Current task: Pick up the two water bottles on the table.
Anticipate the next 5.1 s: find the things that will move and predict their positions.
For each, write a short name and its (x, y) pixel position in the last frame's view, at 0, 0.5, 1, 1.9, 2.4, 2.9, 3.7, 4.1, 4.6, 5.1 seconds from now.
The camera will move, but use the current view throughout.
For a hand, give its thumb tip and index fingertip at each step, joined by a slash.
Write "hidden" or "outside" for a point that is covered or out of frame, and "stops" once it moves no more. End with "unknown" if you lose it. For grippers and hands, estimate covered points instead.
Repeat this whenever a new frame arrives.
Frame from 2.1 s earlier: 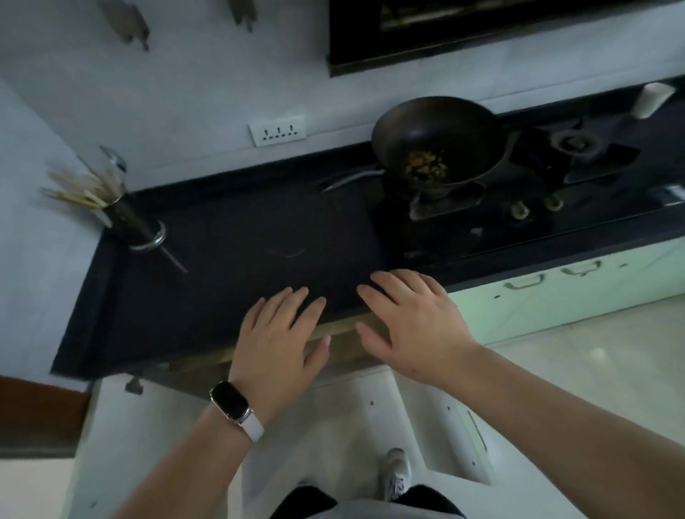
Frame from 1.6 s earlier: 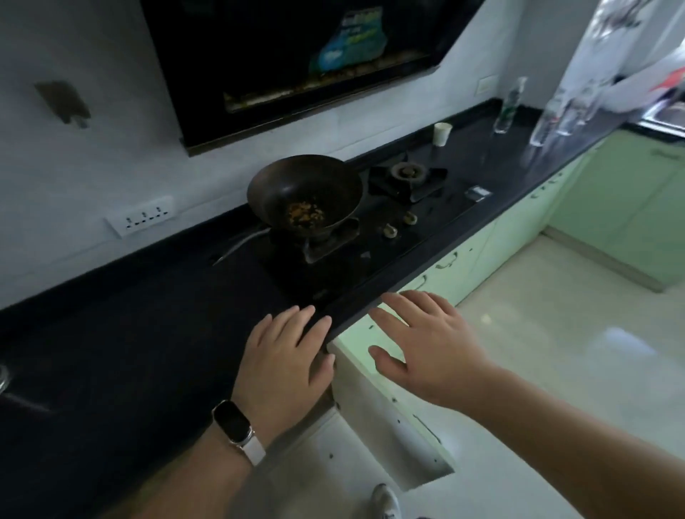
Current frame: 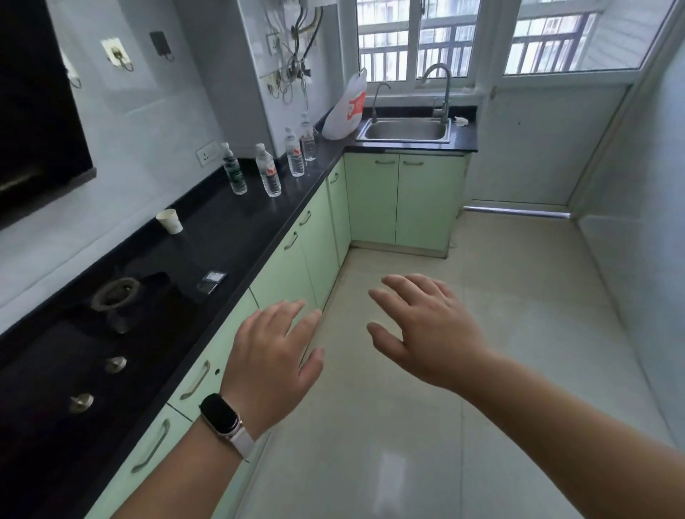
green-label water bottle: (233, 169) (233, 169) (233, 169) (233, 169) (233, 169) (233, 169) (233, 167) (235, 164) (245, 161) (269, 183)
red-label water bottle: (268, 171) (268, 171) (268, 171) (268, 171) (268, 171) (268, 171) (267, 170) (266, 166) (270, 148) (281, 165)
left hand: (316, 348)/(310, 319) (304, 254)/(302, 240) (267, 197)/(269, 191) (282, 152)/(276, 151) (261, 159)/(254, 161) (239, 167)/(231, 163) (240, 166)/(229, 159) (243, 161)/(230, 155) (254, 155)/(239, 154) (277, 173)/(260, 179)
right hand: (377, 325)/(383, 301) (342, 242)/(353, 227) (293, 185)/(304, 179) (303, 143)/(303, 142) (287, 146)/(288, 145) (271, 159)/(273, 153) (265, 168)/(262, 160) (265, 163)/(262, 157) (275, 146)/(265, 137) (290, 162)/(274, 154)

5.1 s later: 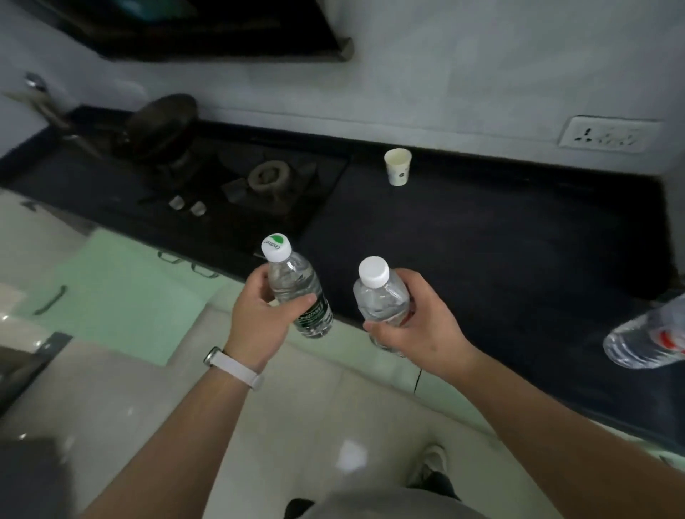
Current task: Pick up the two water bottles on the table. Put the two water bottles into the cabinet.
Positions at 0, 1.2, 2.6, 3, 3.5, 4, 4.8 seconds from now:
green-label water bottle: (298, 288) outside outside outside outside outside outside
red-label water bottle: (382, 303) outside outside outside outside outside outside
left hand: (314, 298)/(293, 267) outside outside outside outside outside outside
right hand: (366, 326)/(381, 279) outside outside outside outside outside outside

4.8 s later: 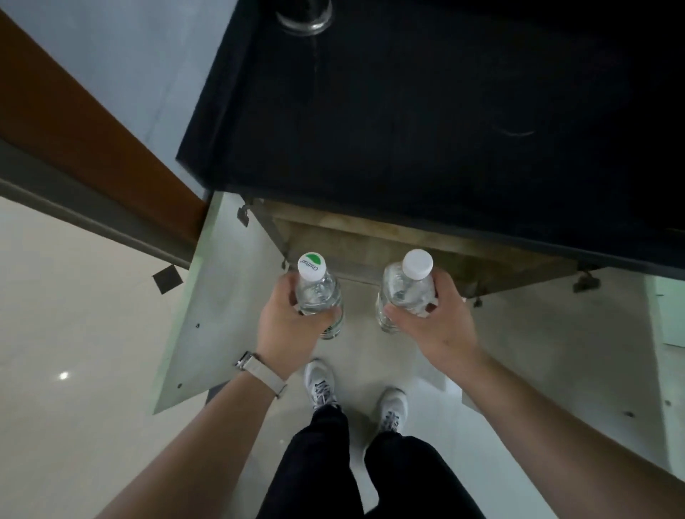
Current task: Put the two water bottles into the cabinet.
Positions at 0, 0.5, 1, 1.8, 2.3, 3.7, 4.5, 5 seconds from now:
green-label water bottle: (318, 296) (329, 281) (328, 259) (317, 204) (317, 193) (322, 203) hidden hidden
red-label water bottle: (407, 292) (379, 279) (367, 261) (350, 209) (352, 195) (348, 199) hidden hidden
left hand: (340, 311)/(312, 276) (338, 285)/(323, 264) (336, 253)/(323, 236) (328, 197)/(314, 179) (325, 209)/(308, 187) (347, 260)/(344, 242) (480, 319)/(487, 299) (658, 408)/(672, 365)
right hand: (387, 307)/(415, 269) (368, 285)/(383, 263) (359, 260)/(370, 239) (340, 200)/(355, 184) (340, 214)/(352, 197) (376, 263)/(379, 243) (517, 329)/(524, 308) outside

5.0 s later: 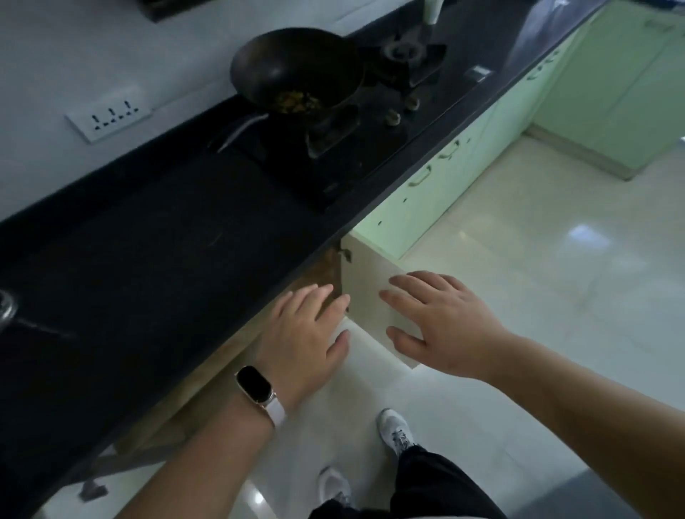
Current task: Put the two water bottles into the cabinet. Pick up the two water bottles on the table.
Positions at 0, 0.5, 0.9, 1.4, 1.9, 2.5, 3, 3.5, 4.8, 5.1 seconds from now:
left hand: (344, 331)/(339, 301) (448, 274)/(447, 239) (622, 194)/(602, 171) outside outside outside outside outside outside outside
right hand: (392, 329)/(387, 297) (524, 277)/(510, 245) (681, 203)/(658, 184) outside outside outside outside outside outside outside

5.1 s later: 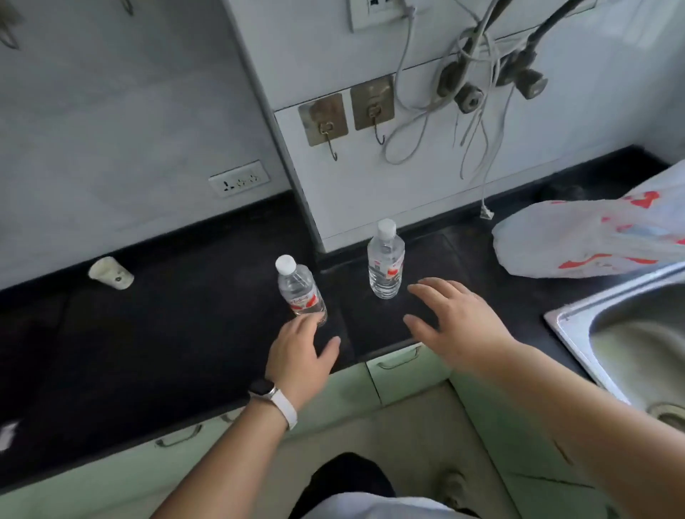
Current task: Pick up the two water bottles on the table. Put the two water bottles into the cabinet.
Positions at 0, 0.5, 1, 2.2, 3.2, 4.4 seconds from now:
red-label water bottle: (301, 291) (301, 291) (301, 291) (274, 370) outside hidden
red-label water bottle: (385, 260) (385, 260) (386, 260) (345, 286) outside outside
left hand: (334, 342)/(322, 319) (311, 315)/(286, 295) (315, 305)/(296, 279) (298, 367)/(261, 362) outside unknown
right hand: (408, 320)/(411, 289) (390, 280)/(410, 254) (386, 280)/(390, 251) (344, 306)/(334, 272) outside outside

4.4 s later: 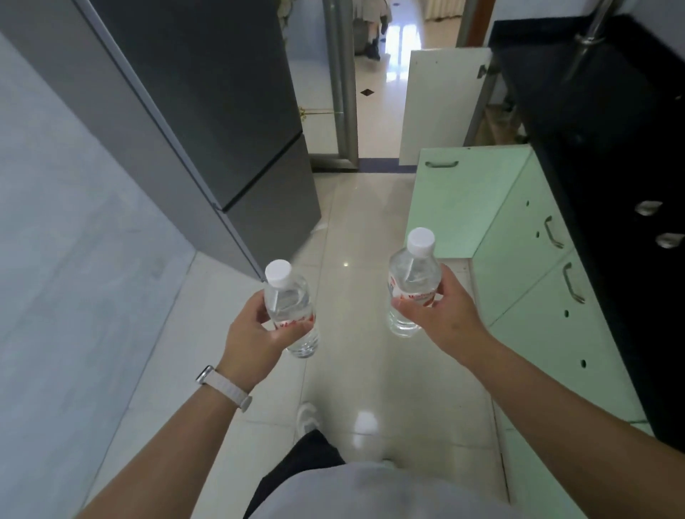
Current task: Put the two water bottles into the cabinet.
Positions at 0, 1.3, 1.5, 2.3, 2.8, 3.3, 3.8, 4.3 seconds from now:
red-label water bottle: (290, 309) (306, 108) (328, 91) (400, 47) (424, 32) (453, 28) (482, 31) (499, 44)
red-label water bottle: (413, 282) (374, 101) (393, 83) (452, 47) (458, 21) (476, 31) (496, 31) (496, 40)
left hand: (309, 325)/(292, 300) (314, 112)/(311, 108) (336, 97)/(332, 89) (403, 49)/(405, 49) (422, 35)/(428, 35) (449, 31)/(456, 32) (475, 36)/(487, 34) (488, 49)/(503, 48)
right hand: (394, 302)/(412, 271) (359, 103)/(376, 100) (379, 83)/(395, 84) (439, 51)/(455, 46) (447, 22)/(464, 23) (467, 30)/(480, 34) (488, 31)/(505, 30) (491, 39)/(502, 46)

